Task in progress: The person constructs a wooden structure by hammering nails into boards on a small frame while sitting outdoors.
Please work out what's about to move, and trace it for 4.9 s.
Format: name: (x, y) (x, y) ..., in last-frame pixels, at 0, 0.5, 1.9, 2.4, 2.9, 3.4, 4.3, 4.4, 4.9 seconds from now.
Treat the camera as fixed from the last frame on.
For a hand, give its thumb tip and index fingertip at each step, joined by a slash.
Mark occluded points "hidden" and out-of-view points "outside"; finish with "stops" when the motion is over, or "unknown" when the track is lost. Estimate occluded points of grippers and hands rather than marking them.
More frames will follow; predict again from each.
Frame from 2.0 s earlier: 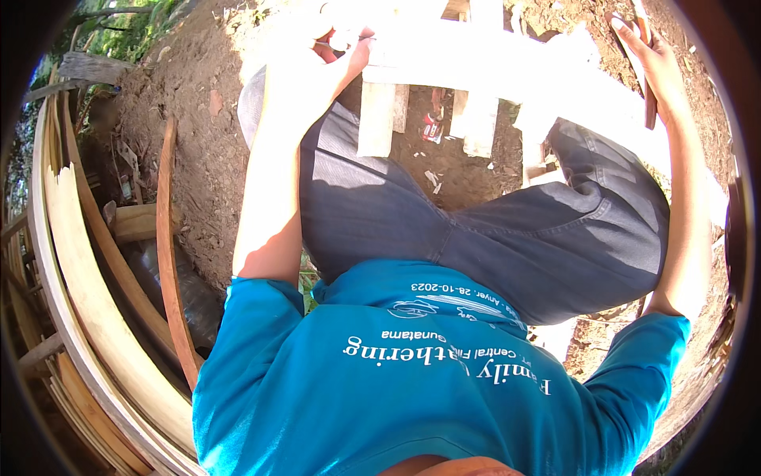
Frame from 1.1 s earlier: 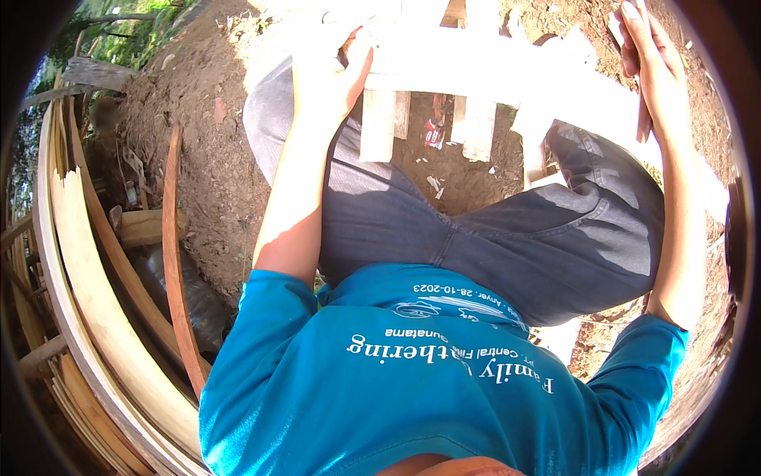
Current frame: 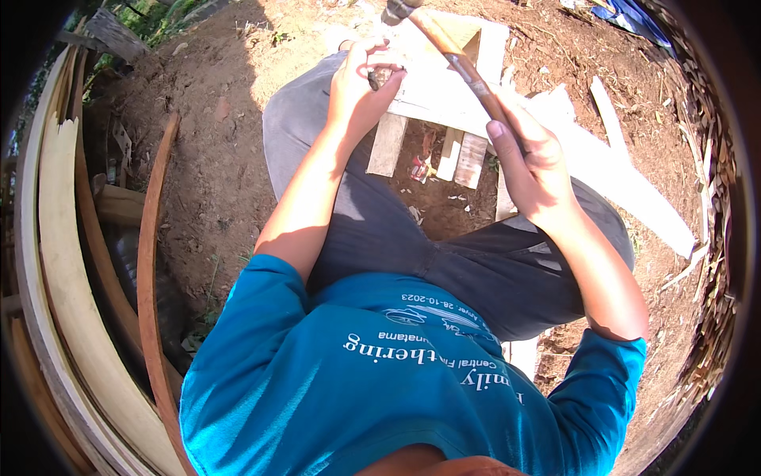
wooden-handled hammer: (466, 71) (460, 75) (449, 82) (482, 61) (527, 26) (512, 31) (460, 71) (495, 32) (515, 23)
left hand: (403, 74)/(383, 45) (404, 77)/(385, 48) (339, 47)/(365, 32) (351, 42)/(392, 41) (350, 44)/(386, 42) (366, 38)/(397, 37) (403, 54)/(396, 45) (399, 55)/(391, 46) (407, 52)/(398, 44)
right hand: (491, 130)/(483, 93) (490, 127)/(480, 99) (473, 124)/(471, 95) (498, 109)/(497, 76) (521, 93)/(517, 58) (510, 97)/(510, 63) (488, 124)/(488, 91) (502, 105)/(504, 68) (505, 94)/(507, 54)

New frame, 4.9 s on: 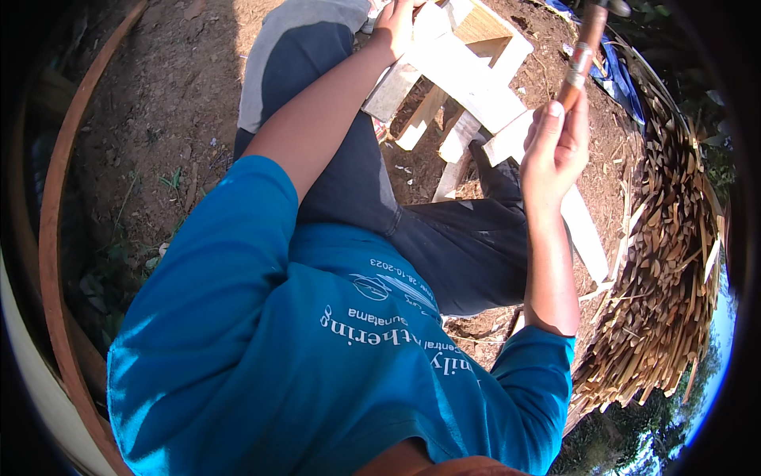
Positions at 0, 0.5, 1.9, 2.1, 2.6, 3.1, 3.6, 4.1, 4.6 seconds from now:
wooden-handled hammer: (580, 64) (522, 59) (487, 77) (648, 90) (490, 77) (547, 66) (662, 106) (479, 76) (525, 64)
right hand: (544, 103)/(555, 76) (526, 107)/(539, 79) (500, 118)/(506, 91) (570, 109)/(588, 81) (502, 117)/(512, 91) (518, 112)/(531, 87) (583, 118)/(610, 95) (491, 119)/(499, 93) (503, 113)/(514, 83)

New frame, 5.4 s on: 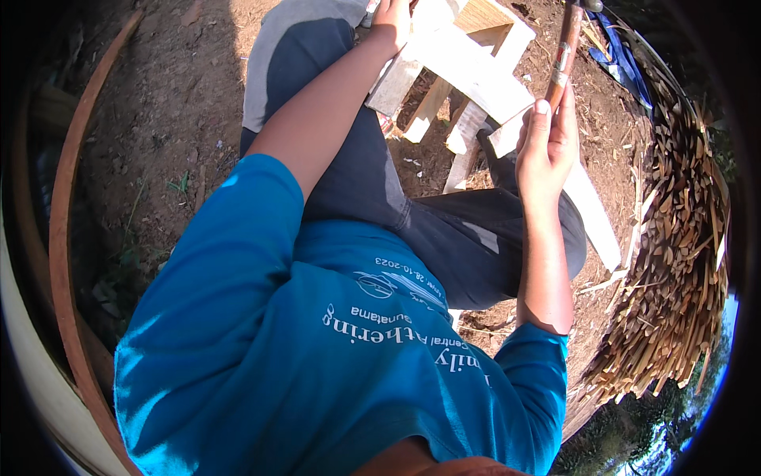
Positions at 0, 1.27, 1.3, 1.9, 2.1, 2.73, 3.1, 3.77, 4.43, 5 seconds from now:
wooden-handled hammer: (564, 62) (490, 63) (510, 51) (476, 73) (574, 53) (511, 55) (523, 49) (489, 62) (483, 67) (573, 53)
left hand: (419, 12)/outside (417, 5)/outside (415, 9)/outside (426, 13)/outside (421, 11)/(414, 0) (432, 11)/(423, 0) (431, 15)/(422, 3) (436, 19)/(428, 4) (434, 15)/(424, 1) (417, 17)/(416, 2)
right hand: (529, 103)/(545, 74) (497, 106)/(501, 79) (504, 102)/(510, 74) (509, 112)/(522, 84) (534, 95)/(551, 67) (492, 106)/(497, 79) (524, 103)/(534, 73) (498, 109)/(505, 81) (486, 111)/(493, 85) (523, 96)/(540, 65)

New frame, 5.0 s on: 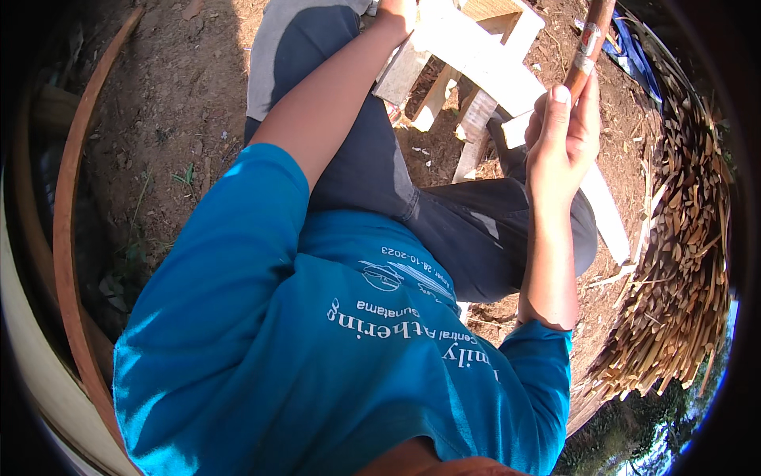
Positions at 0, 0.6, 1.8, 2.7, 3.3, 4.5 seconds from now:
wooden-handled hammer: (589, 45) (505, 61) (636, 46) (510, 52) (664, 74) (578, 53)
right hand: (537, 86)/(555, 55) (515, 101)/(529, 73) (572, 90)/(593, 60) (538, 103)/(554, 77) (565, 92)/(584, 60) (535, 94)/(547, 66)

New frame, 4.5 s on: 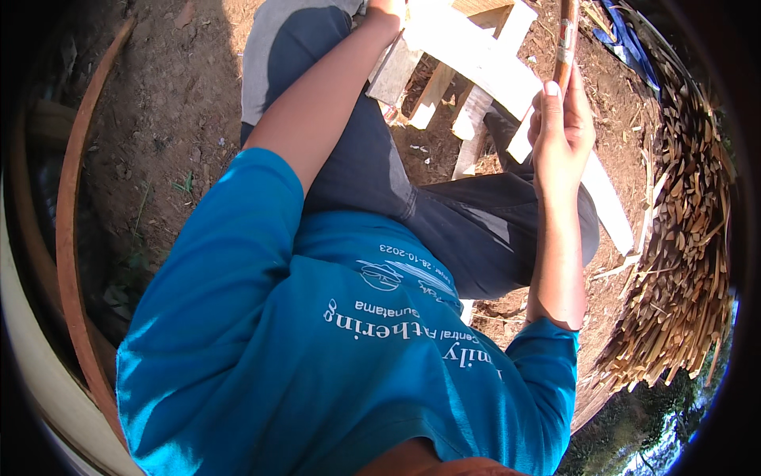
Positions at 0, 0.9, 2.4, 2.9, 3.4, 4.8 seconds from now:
wooden-handled hammer: (567, 40) (641, 179) hidden (657, 160) (650, 170) (635, 131)
small metal nail: hidden hidden hidden hidden (176, 102) (508, 53)
left hand: outside (532, 138)/(541, 115) (214, 192)/(200, 192) (227, 157)/(219, 156) (188, 104)/(185, 105) (509, 59)/(509, 53)
right hand: (527, 85)/(538, 56) (676, 161)/(671, 149) unknown

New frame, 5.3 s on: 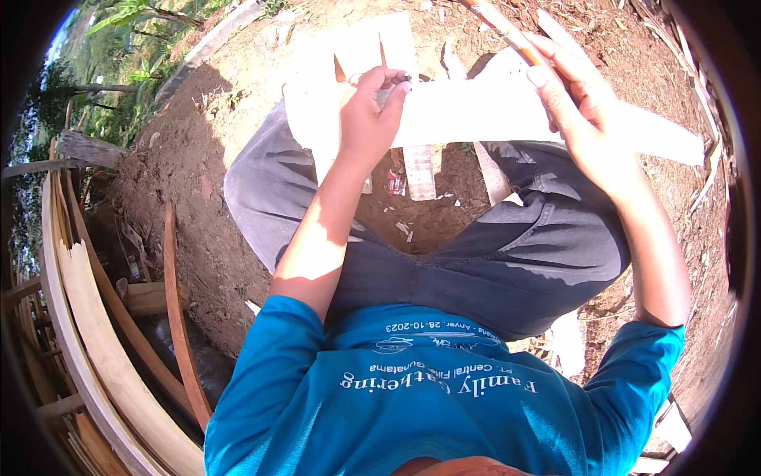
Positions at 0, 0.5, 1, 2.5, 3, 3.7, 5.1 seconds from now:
wooden-handled hammer: (516, 39) (478, 73) (498, 66) (517, 61) (543, 65) (494, 93) (487, 106)
left hand: (407, 87)/(403, 77) (409, 88)/(404, 81) (408, 90)/(404, 81) (369, 114)/(422, 114) (388, 117)/(427, 119) (392, 125)/(426, 129) (399, 122)/(440, 131)
right hand: (531, 79)/(519, 42) (511, 113)/(506, 101) (498, 123)/(491, 109) (518, 88)/(512, 73) (542, 108)/(526, 100) (517, 146)/(506, 119) (502, 139)/(495, 131)

